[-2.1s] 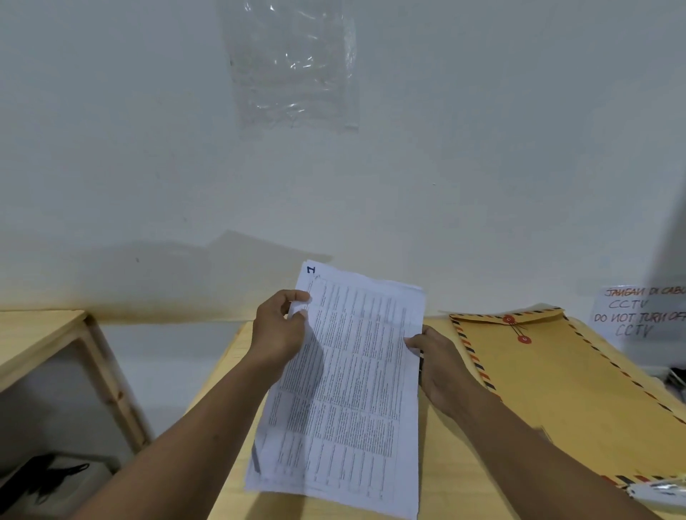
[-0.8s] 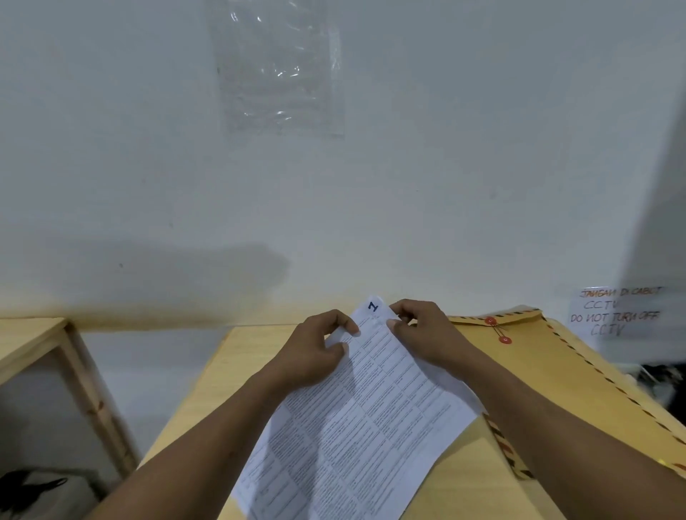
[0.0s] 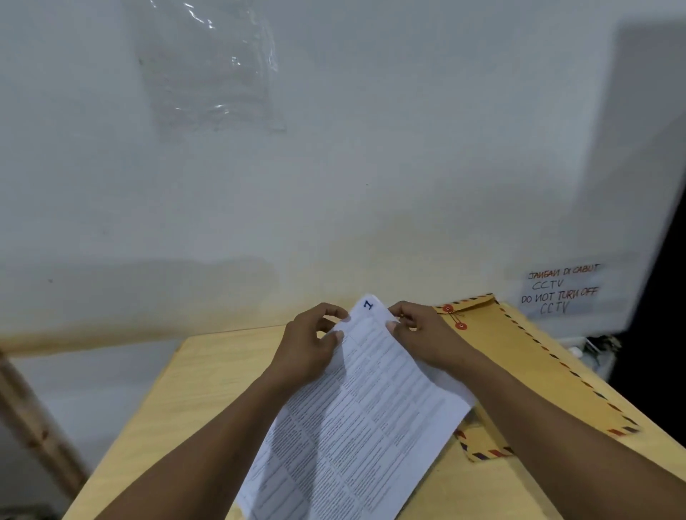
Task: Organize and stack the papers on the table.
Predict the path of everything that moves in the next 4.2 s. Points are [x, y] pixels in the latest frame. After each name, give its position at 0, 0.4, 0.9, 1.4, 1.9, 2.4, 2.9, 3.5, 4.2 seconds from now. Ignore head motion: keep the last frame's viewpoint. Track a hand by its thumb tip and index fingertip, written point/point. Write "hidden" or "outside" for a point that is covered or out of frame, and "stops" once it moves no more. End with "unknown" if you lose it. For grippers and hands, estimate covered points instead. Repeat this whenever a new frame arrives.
stack of white printed papers: [346, 423] [346, 418] [343, 405] [341, 402] [360, 426] [377, 434] [392, 439] [395, 440] [403, 449]
left hand: [339, 330]/[347, 319] [327, 322]/[332, 307] [318, 319]/[331, 317] [318, 320]/[332, 319] [361, 327]/[376, 328] [379, 331]/[388, 325] [398, 331]/[410, 329] [399, 329]/[409, 326] [405, 336]/[418, 335]
right hand: [389, 320]/[383, 325] [429, 344]/[427, 338] [417, 345]/[419, 338] [419, 352]/[415, 342] [396, 300]/[390, 307] [416, 310]/[404, 311] [435, 319]/[415, 318] [444, 322]/[422, 323] [463, 341]/[448, 348]

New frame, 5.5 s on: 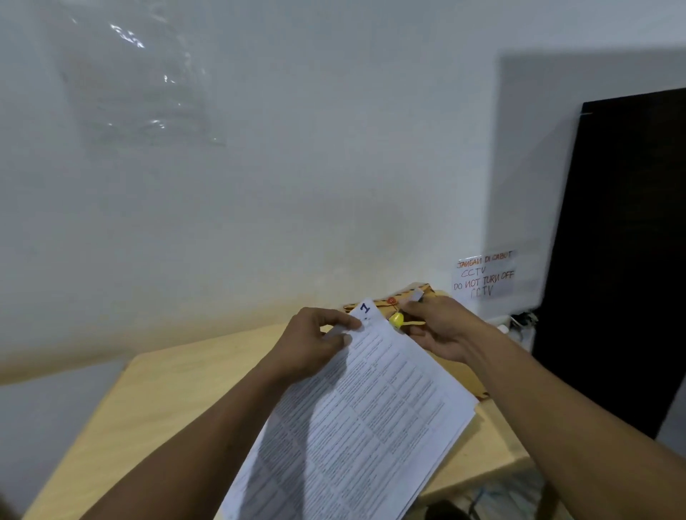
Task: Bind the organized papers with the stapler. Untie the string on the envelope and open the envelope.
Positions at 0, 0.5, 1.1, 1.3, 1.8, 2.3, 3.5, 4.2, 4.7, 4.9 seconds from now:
stack of white printed papers: [352, 427] [347, 422] [349, 421] [344, 424] [298, 427] [300, 425] [260, 413] stops
silver and yellow stapler: [405, 311] [391, 297] [379, 307] [369, 311] [327, 321] [274, 334] stops
brown string-tie envelope with striped border: [456, 370] [456, 370] [456, 370] [456, 370] hidden hidden [437, 408] [435, 400] [434, 394] [435, 395]
left hand: [347, 331]/[360, 325] [342, 329]/[353, 321] [343, 330]/[354, 321] [337, 333]/[346, 324] [239, 366]/[245, 346] [233, 369]/[233, 360] [381, 347]/[372, 323] [382, 345]/[379, 333] stops
right hand: [397, 302]/[392, 308] [386, 288]/[382, 296] [370, 299]/[365, 306] [358, 304]/[359, 307] [318, 331]/[321, 320] [276, 331]/[269, 329] [411, 345]/[414, 348] [418, 318]/[414, 313] [405, 306]/[400, 309] [397, 321]/[394, 318]

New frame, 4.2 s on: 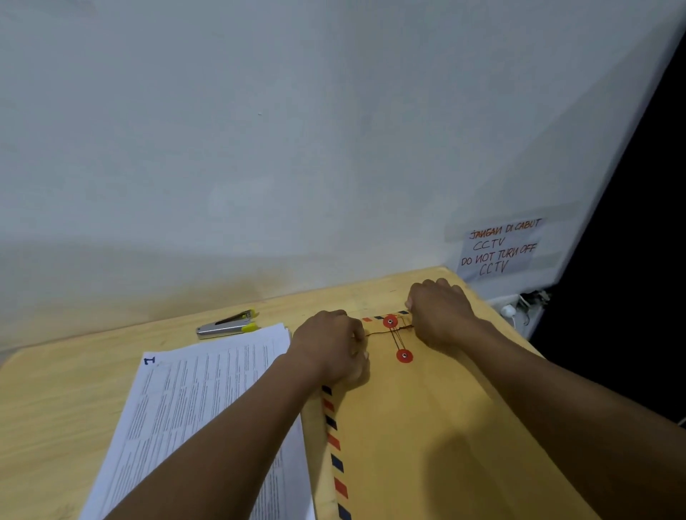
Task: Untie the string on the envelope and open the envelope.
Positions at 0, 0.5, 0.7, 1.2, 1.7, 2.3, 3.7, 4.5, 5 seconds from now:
brown string-tie envelope with striped border: [434, 429] [433, 420] [435, 422] [436, 419] [437, 432] [439, 423] [433, 436] [423, 356] [459, 229]
left hand: [367, 352]/[365, 331] [367, 350]/[367, 329] [367, 350]/[367, 329] [368, 350]/[366, 326] [360, 350]/[354, 329] [370, 347]/[374, 319] [370, 354]/[368, 340] [390, 203]/[391, 178] [555, 227]/[476, 157]
right hand: [418, 311]/[412, 303] [401, 293]/[395, 297] [390, 314]/[386, 308] [387, 302]/[385, 313] [386, 334]/[389, 339] [386, 286]/[392, 288] [408, 304]/[398, 288] [461, 190]/[446, 192] [539, 198]/[515, 192]

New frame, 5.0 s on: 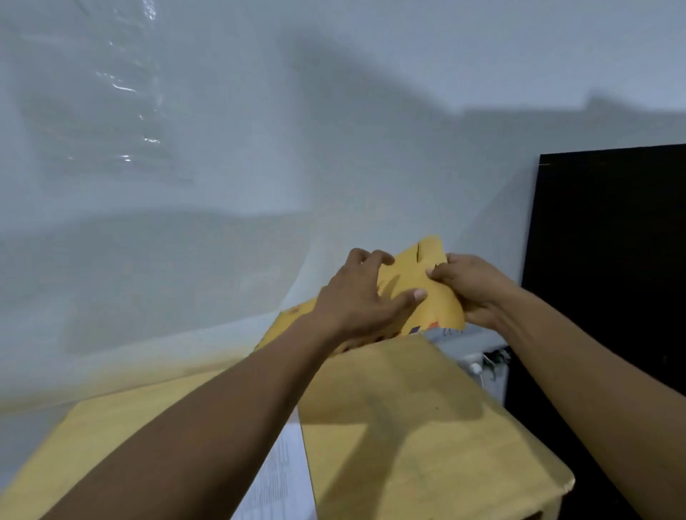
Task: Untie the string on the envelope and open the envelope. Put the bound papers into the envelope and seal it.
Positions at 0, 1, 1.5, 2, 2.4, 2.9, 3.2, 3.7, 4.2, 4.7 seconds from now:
stack of white printed papers: [282, 488] [282, 488] [282, 488] [262, 491] [303, 470] [322, 470] [316, 465] [317, 456] [347, 320] [319, 399]
brown string-tie envelope with striped border: [391, 295] [51, 318] [76, 472] [88, 489] [92, 490] [105, 486] [85, 492] [65, 498] [73, 485] [72, 485]
left hand: [422, 290]/[392, 257] [2, 289]/[32, 264] [154, 462]/[148, 440] [162, 496]/[148, 474] [198, 485]/[193, 436] [226, 478]/[210, 430] [216, 479]/[192, 436] [209, 478]/[185, 442] [219, 473]/[191, 427] [217, 479]/[191, 435]
right hand: [430, 277]/[420, 274] [85, 269]/[82, 259] [201, 461]/[213, 485] [257, 434]/[264, 426] [316, 433]/[333, 419] [349, 452]/[379, 405] [339, 464]/[364, 430] [365, 401]/[349, 365] [400, 286]/[372, 280] [390, 380]/[367, 375]

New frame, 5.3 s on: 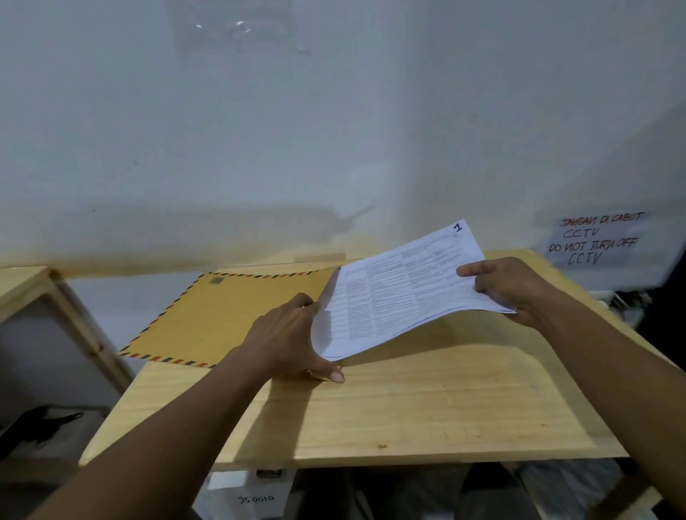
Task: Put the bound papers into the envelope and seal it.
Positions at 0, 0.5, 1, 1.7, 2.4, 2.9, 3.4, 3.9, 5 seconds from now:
stack of white printed papers: [399, 297] [353, 318] [340, 328] [323, 334] hidden hidden hidden hidden hidden
brown string-tie envelope with striped border: [230, 318] [241, 320] [242, 320] [250, 325] [256, 330] [254, 335] [262, 328] [267, 325] [271, 330]
left hand: [345, 380]/[323, 308] [354, 385]/[331, 308] [354, 386]/[331, 306] [359, 377]/[327, 317] [311, 361]/[313, 365] [305, 380]/[295, 378] [295, 393]/[270, 356] [287, 394]/[265, 350] [272, 399]/[264, 354]
right hand: [479, 290]/[459, 278] [391, 317]/[381, 305] [373, 323]/[365, 315] [365, 338]/[364, 333] [342, 347]/[344, 338] [330, 345]/[329, 347] [280, 340]/[284, 344] [281, 345]/[287, 342] [280, 382]/[282, 387]

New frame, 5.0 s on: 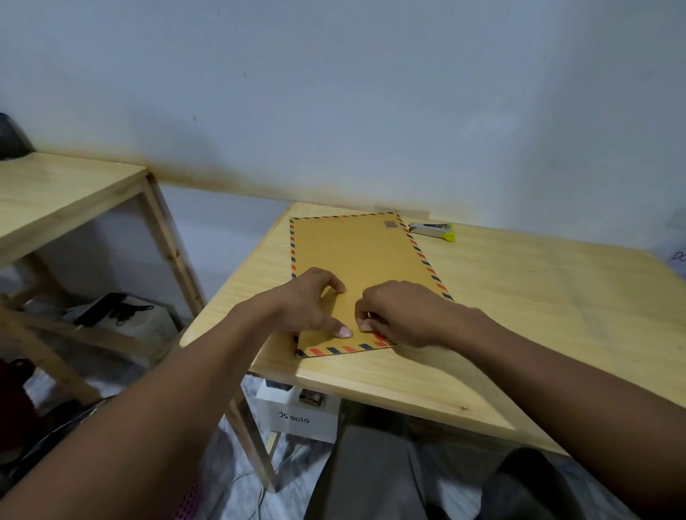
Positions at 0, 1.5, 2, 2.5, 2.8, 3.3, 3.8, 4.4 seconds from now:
brown string-tie envelope with striped border: [359, 268] [356, 270] [354, 271] [354, 276] [360, 263] [504, 178] [554, 195] [534, 291]
left hand: [351, 333]/[344, 290] [353, 334]/[345, 289] [352, 333]/[345, 287] [350, 347]/[359, 337] [345, 305]/[357, 289] [410, 85]/[418, 71] [468, 86]/[480, 67] [474, 260]/[467, 241]
right hand: [363, 319]/[362, 324] [375, 343]/[367, 342] [366, 288]/[368, 288] [410, 340]/[400, 330] [435, 279]/[430, 287] outside [637, 181]/outside [587, 269]/[578, 260]

